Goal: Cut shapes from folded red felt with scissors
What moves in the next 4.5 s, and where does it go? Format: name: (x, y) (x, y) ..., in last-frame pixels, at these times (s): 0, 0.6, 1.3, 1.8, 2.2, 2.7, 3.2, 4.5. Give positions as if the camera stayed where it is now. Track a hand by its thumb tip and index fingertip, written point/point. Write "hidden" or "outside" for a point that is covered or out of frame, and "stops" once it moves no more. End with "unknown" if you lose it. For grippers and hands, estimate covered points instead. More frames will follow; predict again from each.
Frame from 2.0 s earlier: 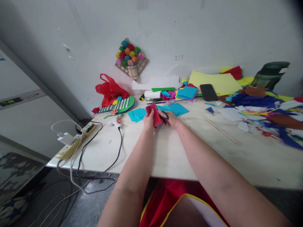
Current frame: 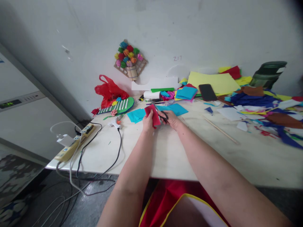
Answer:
folded red felt: (154, 115) (154, 115) (154, 115) (153, 115) (148, 115) (146, 114) (148, 112) (154, 113)
black-handled scissors: (160, 114) (161, 114) (161, 114) (160, 113) (163, 108) (167, 101) (171, 117) hidden
long blue felt strip: (173, 109) (173, 109) (173, 109) (173, 109) (177, 108) (177, 108) (167, 112) (176, 108)
left hand: (153, 109)/(153, 112) (153, 109)/(153, 111) (152, 109)/(153, 112) (152, 109)/(153, 112) (146, 113)/(147, 111) (143, 112)/(142, 112) (147, 109)/(146, 110) (149, 110)/(146, 112)
right hand: (157, 112)/(161, 117) (156, 112)/(161, 117) (156, 113)/(160, 117) (158, 111)/(159, 116) (159, 108)/(160, 109) (163, 105)/(167, 99) (171, 118)/(172, 115) (163, 109)/(165, 112)

